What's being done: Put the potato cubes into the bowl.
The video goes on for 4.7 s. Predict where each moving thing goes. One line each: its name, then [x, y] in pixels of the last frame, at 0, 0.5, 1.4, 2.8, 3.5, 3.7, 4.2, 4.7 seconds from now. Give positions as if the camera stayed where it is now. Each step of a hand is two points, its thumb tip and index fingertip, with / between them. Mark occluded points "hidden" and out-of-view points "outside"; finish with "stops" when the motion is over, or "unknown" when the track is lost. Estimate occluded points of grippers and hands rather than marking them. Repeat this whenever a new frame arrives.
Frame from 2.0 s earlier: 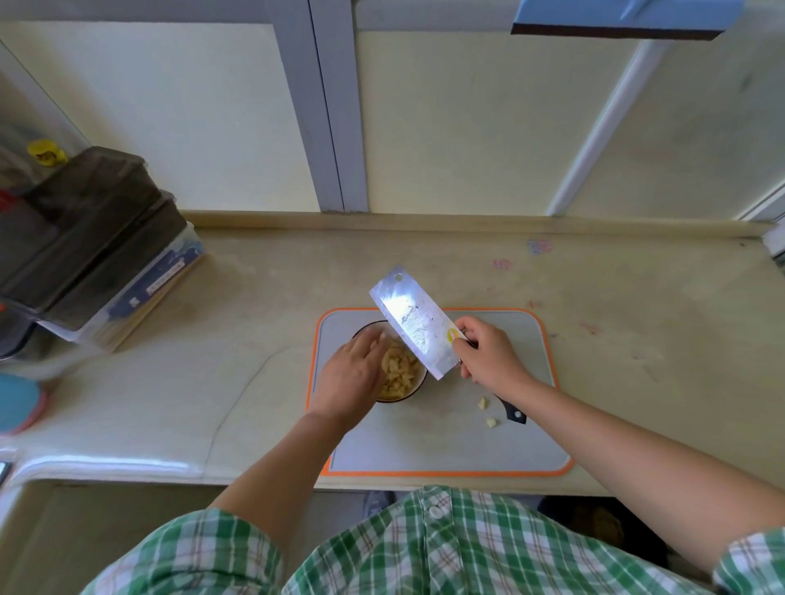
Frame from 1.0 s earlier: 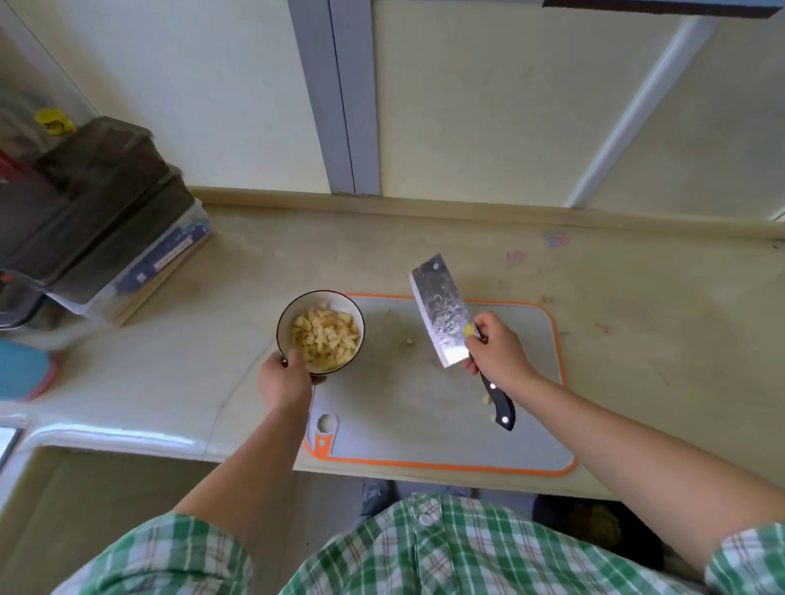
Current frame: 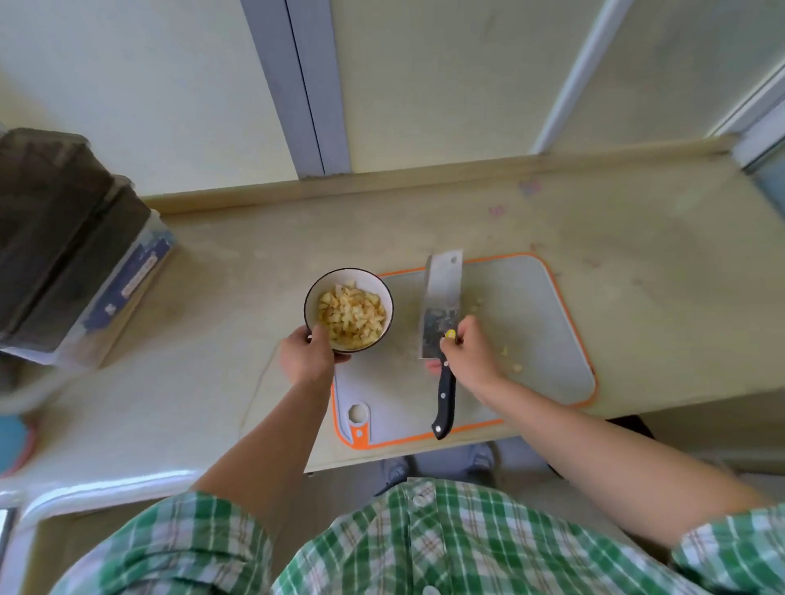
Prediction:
steel cleaver with black handle: [442, 331] [517, 345] [549, 349] [554, 333] [549, 336] [583, 334] [549, 367] [532, 355]
white bowl with dark rim: [348, 310] [382, 319] [390, 318] [390, 318] [410, 324] stops
small bunch of potato cubes: [512, 361] [515, 363] [521, 368] [525, 350] [525, 350] [525, 350] [527, 349] [520, 338]
left hand: [318, 333]/[334, 337] [352, 339]/[365, 346] [408, 373]/[412, 376] [389, 349]/[393, 356] [400, 358]/[402, 360] [423, 369]/[436, 376] [513, 372]/[485, 339] [519, 357]/[493, 324]
right hand: [451, 340]/[458, 339] [523, 347]/[534, 345] [578, 355]/[564, 356] [573, 330]/[575, 331] [568, 346]/[568, 348] [593, 335]/[593, 339] [562, 368]/[563, 366] [539, 361]/[543, 362]

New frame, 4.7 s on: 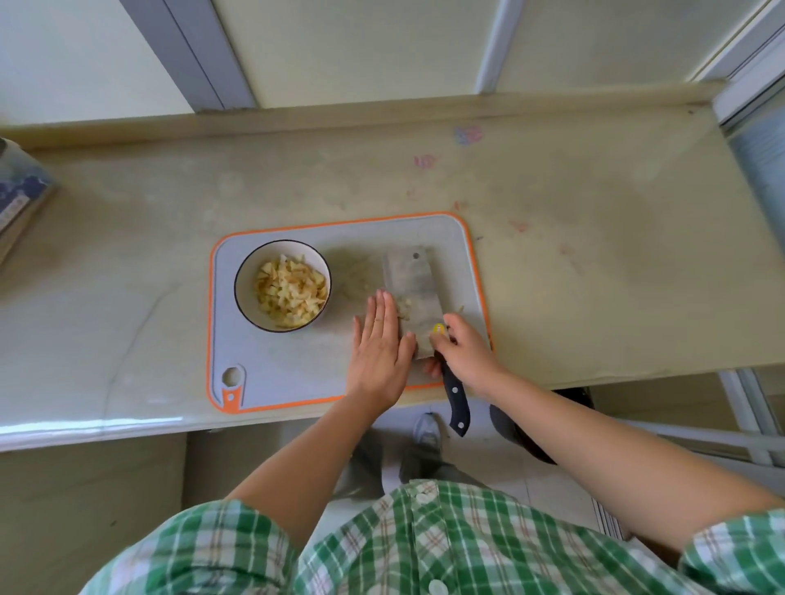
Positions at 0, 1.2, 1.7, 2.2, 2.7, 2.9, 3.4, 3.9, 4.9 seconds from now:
steel cleaver with black handle: [424, 326] [456, 328] [403, 289] [346, 292] [346, 288] [349, 276] [262, 312] [247, 313] [311, 267]
white bowl with dark rim: [283, 285] [283, 285] [283, 285] [283, 285] [283, 285] [283, 285] [283, 285] [283, 285] [218, 287]
small bunch of potato cubes: [404, 308] [439, 312] [373, 275] hidden hidden hidden hidden hidden hidden
left hand: [405, 328]/[385, 291] [422, 336]/[408, 298] [391, 317]/[394, 280] [298, 305]/[294, 263] [300, 292]/[293, 257] [280, 280]/[280, 257] [243, 301]/[264, 303] [227, 305]/[247, 306] [196, 322]/[201, 318]
right hand: [432, 332]/[433, 334] [473, 333]/[469, 328] [411, 294]/[409, 293] [360, 293]/[357, 296] [361, 287]/[357, 293] [354, 278]/[356, 276] [287, 313]/[273, 285] [262, 311]/[264, 272] [308, 283]/[304, 276]

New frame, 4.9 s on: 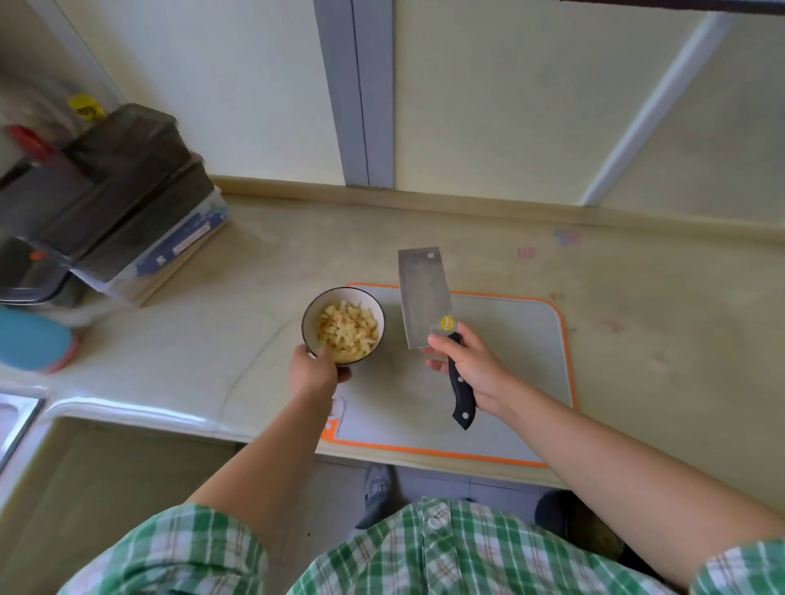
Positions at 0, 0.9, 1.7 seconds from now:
steel cleaver with black handle: [434, 325] [439, 326] [619, 389]
white bowl with dark rim: [343, 325] [280, 326] [280, 326]
left hand: [321, 351]/[323, 348] [363, 369]/[370, 380] [477, 347]/[471, 329]
right hand: [428, 339]/[427, 332] [438, 361]/[439, 343] [626, 425]/[633, 415]

